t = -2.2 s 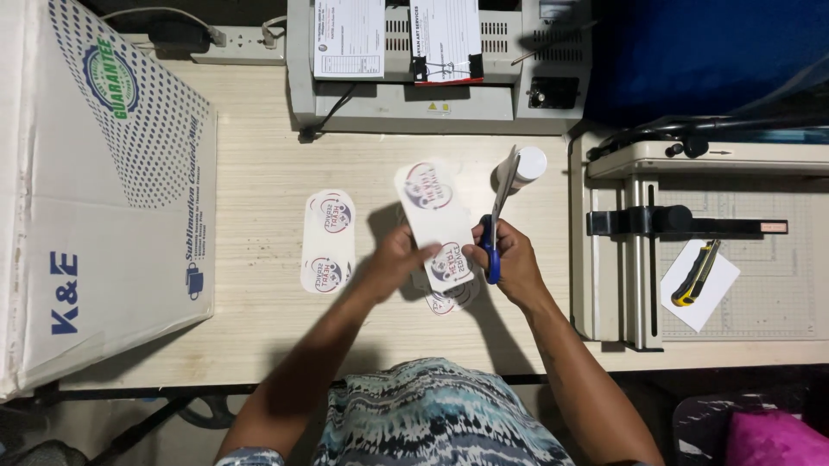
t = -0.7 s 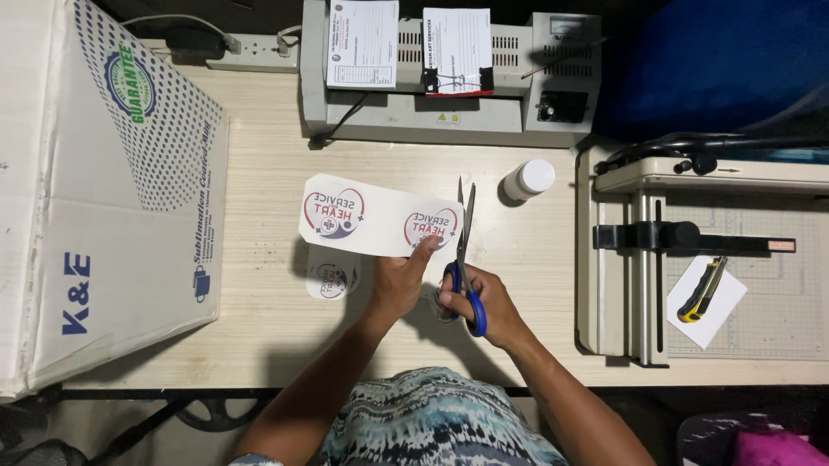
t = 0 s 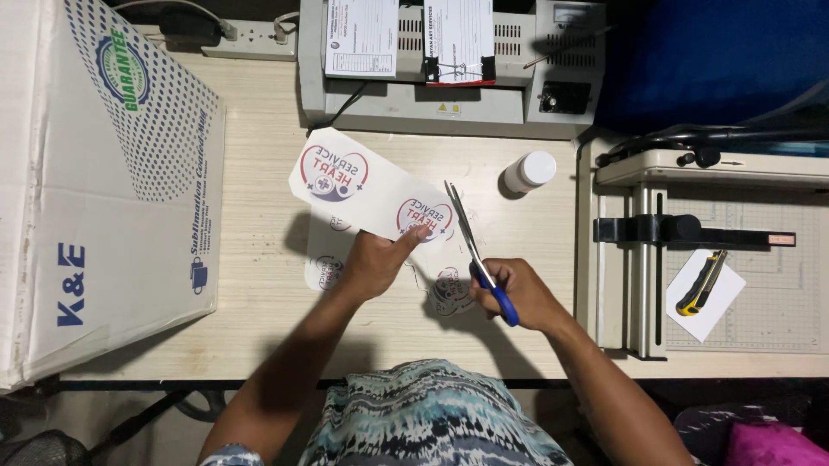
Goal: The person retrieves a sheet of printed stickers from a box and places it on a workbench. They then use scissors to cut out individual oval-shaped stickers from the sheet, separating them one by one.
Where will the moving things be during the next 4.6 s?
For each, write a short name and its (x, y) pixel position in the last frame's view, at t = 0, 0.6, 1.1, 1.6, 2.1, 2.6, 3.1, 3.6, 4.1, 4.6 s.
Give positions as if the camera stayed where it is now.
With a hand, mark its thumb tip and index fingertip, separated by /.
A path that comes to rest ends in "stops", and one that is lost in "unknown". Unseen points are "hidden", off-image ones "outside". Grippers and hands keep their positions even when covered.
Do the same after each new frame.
blue-handled scissors: (475, 256) (489, 264) (486, 228) (468, 252) (464, 252) (474, 252) (494, 258) (502, 261) (489, 220) (484, 236)
white sticker strip with two heart logos: (376, 194) (380, 189) (425, 241) (418, 258) (420, 259) (413, 260) (402, 263) (400, 269) (422, 296) (386, 231)
left hand: (426, 230)/(429, 220) (421, 235)/(424, 227) (444, 280)/(443, 255) (418, 221)/(425, 232) (423, 223)/(422, 240) (423, 224)/(423, 237) (424, 232)/(402, 253) (425, 238)/(416, 254) (435, 246)/(449, 262) (443, 243)/(445, 237)
right hand: (472, 294)/(476, 294) (492, 302)/(495, 299) (460, 262)/(466, 257) (449, 289)/(454, 281) (446, 288)/(454, 284) (471, 290)/(476, 288) (501, 298)/(507, 292) (512, 301)/(517, 295) (470, 261)/(476, 254) (454, 260)/(459, 257)

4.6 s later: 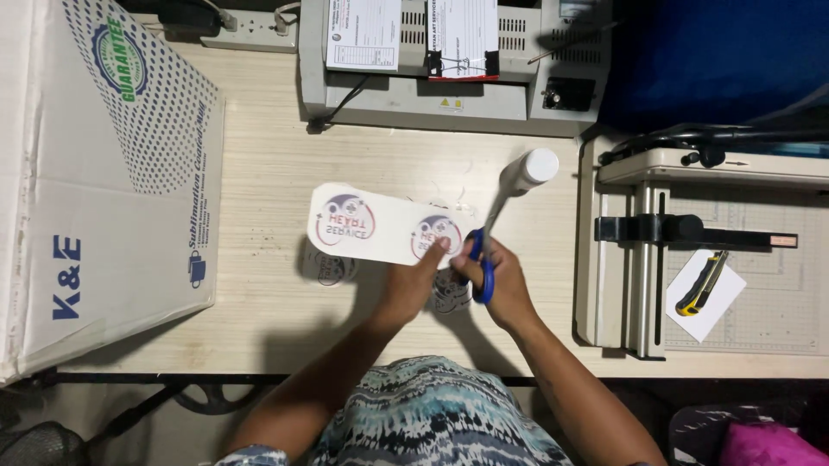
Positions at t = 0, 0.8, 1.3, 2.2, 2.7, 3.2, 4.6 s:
blue-handled scissors: (487, 236) (459, 253) (460, 255) (490, 257) (500, 236) (479, 245) (480, 249)
white sticker strip with two heart logos: (389, 229) (375, 217) (374, 215) (381, 191) (412, 207) (423, 243) (419, 260)
left hand: (446, 242)/(448, 236) (438, 227)/(435, 228) (438, 225)/(434, 229) (431, 229)/(427, 220) (440, 260)/(433, 249) (418, 215)/(427, 222) (428, 230)/(427, 242)
right hand: (456, 259)/(461, 257) (440, 291)/(444, 284) (444, 289)/(449, 290) (490, 294)/(501, 295) (482, 275)/(485, 270) (453, 284)/(461, 272) (473, 285)/(480, 286)

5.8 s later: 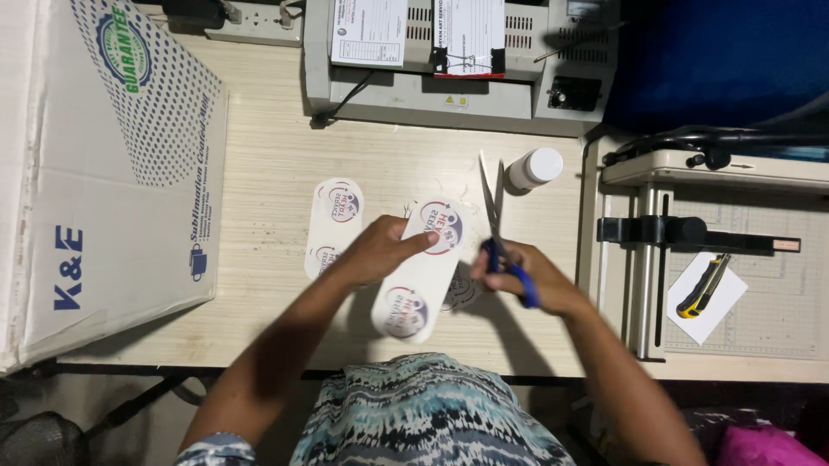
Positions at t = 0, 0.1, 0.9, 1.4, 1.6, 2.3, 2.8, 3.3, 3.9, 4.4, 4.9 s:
blue-handled scissors: (497, 238) (488, 231) (497, 233) (505, 246) (507, 245) (508, 247) (506, 245) (502, 235) (501, 233) (503, 233) (519, 236)
white sticker strip with two heart logos: (421, 268) (427, 266) (329, 229) stops
white sticker strip with two heart logos: hidden hidden (440, 249) (440, 249) (440, 249) (440, 249) (444, 247) (441, 241) (437, 239) (438, 234) (443, 232)
left hand: (436, 238)/(426, 258) (438, 238)/(435, 254) (319, 231)/(307, 218) (417, 264)/(414, 242) (450, 290)/(451, 261) (451, 288)/(458, 261) (452, 286)/(453, 261) (457, 292)/(451, 264) (450, 281)/(450, 268) (449, 263)/(443, 254) (451, 253)/(429, 254)
right hand: (484, 282)/(479, 270) (466, 271)/(469, 263) (503, 268)/(517, 253) (509, 272)/(522, 246) (509, 272)/(521, 245) (508, 269)/(523, 247) (506, 266)/(523, 246) (507, 262)/(520, 238) (505, 265)/(522, 239) (504, 266)/(522, 238) (497, 260)/(529, 243)

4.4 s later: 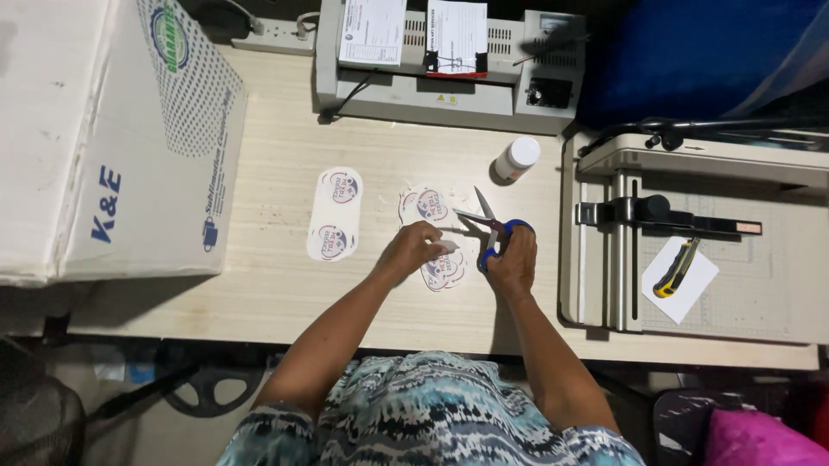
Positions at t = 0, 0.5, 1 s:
blue-handled scissors: (494, 224) (508, 227) (496, 242)
right hand: (496, 254)/(511, 228) (489, 250)/(518, 233) (478, 253)/(468, 260)

